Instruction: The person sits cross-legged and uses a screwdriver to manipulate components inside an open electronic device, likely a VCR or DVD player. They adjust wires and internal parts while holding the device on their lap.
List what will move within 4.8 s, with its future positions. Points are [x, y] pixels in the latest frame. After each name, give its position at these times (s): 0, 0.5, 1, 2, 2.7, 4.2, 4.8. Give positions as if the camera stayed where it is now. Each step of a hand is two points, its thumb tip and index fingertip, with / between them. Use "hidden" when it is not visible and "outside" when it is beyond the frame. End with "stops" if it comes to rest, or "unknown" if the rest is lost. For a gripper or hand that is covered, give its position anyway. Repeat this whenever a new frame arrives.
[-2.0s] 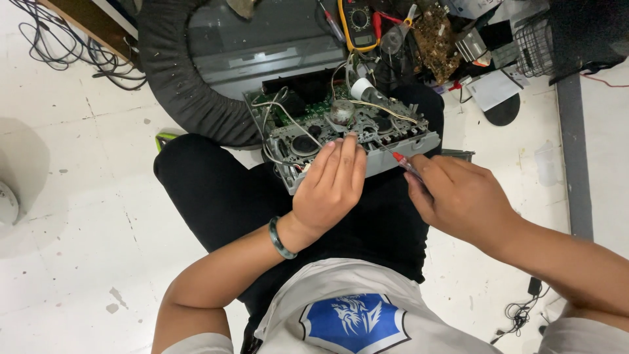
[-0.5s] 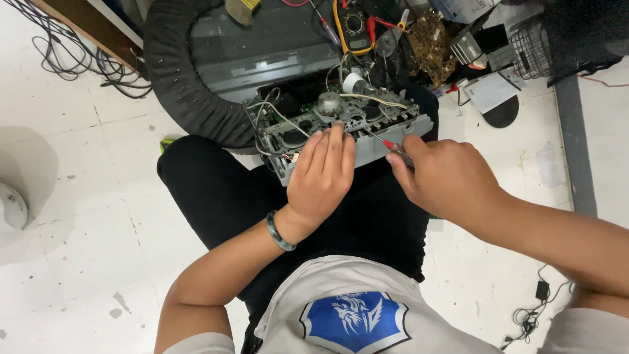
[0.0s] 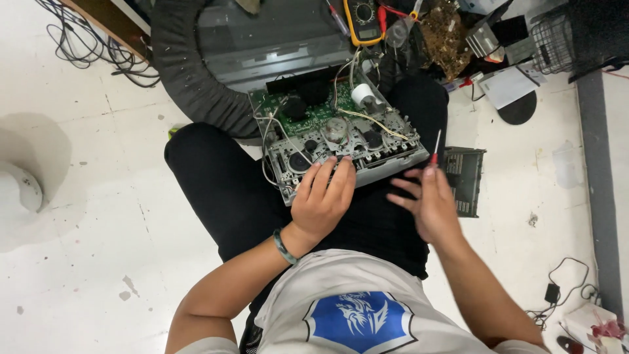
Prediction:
open gray cassette deck with green circuit board: [336, 130] [330, 127] [337, 114] [334, 112] [345, 110] [343, 107] [341, 106]
screwdriver with red and translucent handle: [433, 160] [428, 148] [437, 103] [401, 164] [402, 167] [396, 166] [397, 166]
left hand: [349, 166]/[350, 166] [348, 237]/[347, 234] [298, 153]/[315, 148] [303, 145]/[304, 149] [312, 141]/[299, 134] [362, 127]/[335, 121] [359, 127]/[339, 123]
right hand: [431, 170]/[417, 169] [393, 156]/[411, 151] [414, 124]/[427, 124] [401, 169]/[405, 166] [401, 172]/[406, 169] [393, 170]/[394, 171] [402, 163]/[395, 172]

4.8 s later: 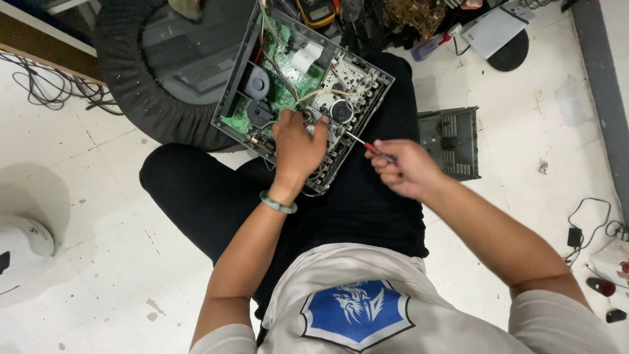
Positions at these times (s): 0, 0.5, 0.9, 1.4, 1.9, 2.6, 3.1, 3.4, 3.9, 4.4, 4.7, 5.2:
screwdriver with red and translucent handle: [371, 148] [373, 151] [367, 149] [372, 150] [366, 148] [365, 146] [368, 148] [360, 144] [418, 118] [418, 88] [402, 68] [405, 86]
left hand: [323, 117]/[304, 116] [324, 121]/[306, 121] [321, 120]/[310, 125] [320, 123]/[309, 128] [320, 122]/[310, 127] [319, 124]/[310, 130] [321, 124]/[310, 126] [319, 123]/[309, 127] [301, 131]/[287, 120] [241, 155]/[239, 157] [232, 147]/[254, 141] [236, 147]/[249, 136]
right hand: [377, 145]/[371, 155] [369, 156]/[373, 149] [369, 149]/[367, 152] [368, 155]/[374, 149] [366, 147]/[362, 157] [368, 151]/[370, 143] [365, 141]/[365, 153] [360, 143]/[358, 154] [414, 123]/[410, 124] [411, 80]/[404, 71] [400, 66]/[384, 67] [389, 84]/[385, 88]

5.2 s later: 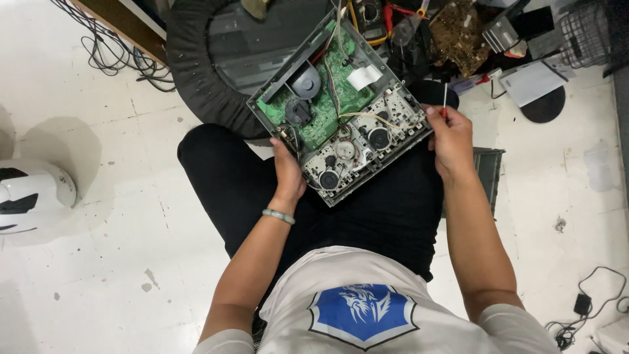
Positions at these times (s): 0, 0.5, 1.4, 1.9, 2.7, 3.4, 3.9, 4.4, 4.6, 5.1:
open gray cassette deck with green circuit board: [342, 108] [300, 64] [294, 49] stops
screwdriver with red and translucent handle: [443, 112] [393, 94] [402, 78] [404, 62] [397, 68] [391, 68] [391, 69] [396, 68] [383, 67] [362, 42]
left hand: [270, 139]/[283, 132] [230, 70]/[241, 74] [184, 73]/[182, 65] [191, 82]/[193, 75] [201, 84]/[193, 85] [197, 87]/[199, 86] [204, 81]/[194, 85] [201, 82]/[199, 82] [230, 58]/[220, 50] [249, 68]/[235, 57]
right hand: [429, 107]/[424, 110] [379, 95]/[377, 91] [391, 75]/[388, 70] [390, 64]/[388, 57] [383, 69]/[380, 66] [376, 71]/[373, 68] [377, 71]/[374, 69] [383, 69]/[379, 65] [372, 63]/[370, 61] [349, 36]/[368, 57]

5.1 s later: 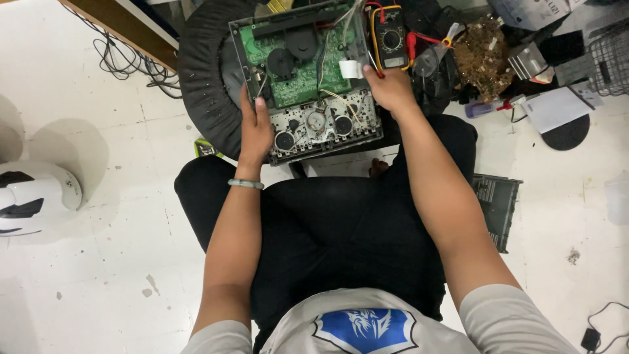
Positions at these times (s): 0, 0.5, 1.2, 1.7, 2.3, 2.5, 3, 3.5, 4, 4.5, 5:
open gray cassette deck with green circuit board: [307, 83] [317, 63] [313, 76] [309, 82] stops
screwdriver with red and translucent handle: [380, 73] [399, 64] [395, 70] [385, 83] [378, 83] [384, 79] [386, 80] [382, 81] [381, 80] [390, 92] [332, 141]
left hand: [260, 99]/[246, 83] [254, 91]/[240, 64] [254, 85]/[248, 72] [256, 89]/[245, 77] [253, 94]/[243, 82] [250, 97]/[243, 84] [251, 97]/[245, 83] [254, 95]/[246, 80] [247, 89]/[248, 74] [238, 79]/[245, 73] [230, 74]/[248, 71]
right hand: [367, 65]/[386, 89] [382, 52]/[389, 73] [383, 56]/[396, 85] [370, 75]/[374, 96] [369, 78]/[370, 97] [372, 75]/[373, 92] [372, 75]/[385, 93] [368, 78]/[383, 95] [371, 79]/[383, 95] [384, 102]/[394, 90] [333, 149]/[309, 133]

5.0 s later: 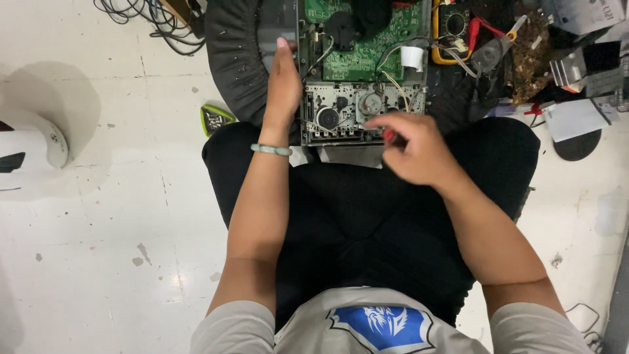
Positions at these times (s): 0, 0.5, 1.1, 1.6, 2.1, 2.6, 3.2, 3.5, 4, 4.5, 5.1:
screwdriver with red and translucent handle: [389, 136] [333, 162] [330, 154] [376, 67] [357, 77] [370, 47] [442, 14] [458, 51] [467, 79] [397, 112] [392, 140]
left hand: [280, 42]/[292, 39] [282, 39]/[290, 36] [290, 57]/[293, 53] [307, 99]/[299, 88] [313, 134]/[299, 87] [313, 99]/[300, 83] [300, 75]/[299, 79] [294, 72]/[294, 76] [291, 68]/[294, 75] [287, 68]/[288, 70] [285, 68]/[287, 67]
right hand: [388, 144]/[365, 124] [328, 160]/[323, 122] [330, 167]/[327, 146] [381, 72]/[383, 59] [374, 72]/[368, 66] [398, 51]/[398, 44] [459, 18]/[455, 15] [474, 40]/[476, 46] [474, 82]/[480, 76] [399, 121]/[413, 122] [397, 146]/[404, 146]

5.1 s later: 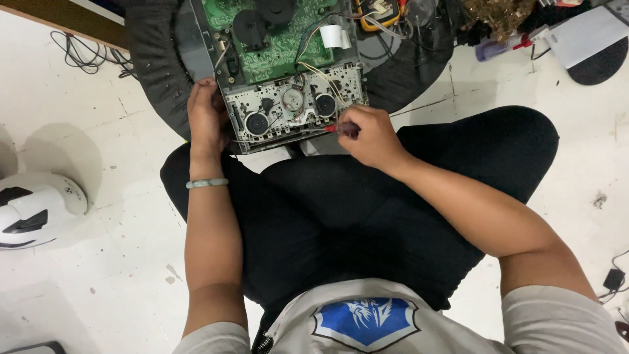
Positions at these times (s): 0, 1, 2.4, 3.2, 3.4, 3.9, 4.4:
screwdriver with red and translucent handle: [332, 129] [351, 106] [319, 95] [319, 105] [315, 102] [350, 53] [335, 59]
left hand: [213, 83]/[217, 82] [208, 92]/[200, 84] [296, 116]/[294, 117] [292, 114]/[292, 114] [293, 114]/[293, 114] [301, 124]/[295, 119] [312, 120]/[306, 117]
right hand: [340, 132]/[345, 131] [337, 106]/[351, 113] [325, 115]/[325, 115] [322, 114]/[323, 110] [320, 114]/[321, 109] [355, 74]/[361, 82] [336, 84]/[353, 95]

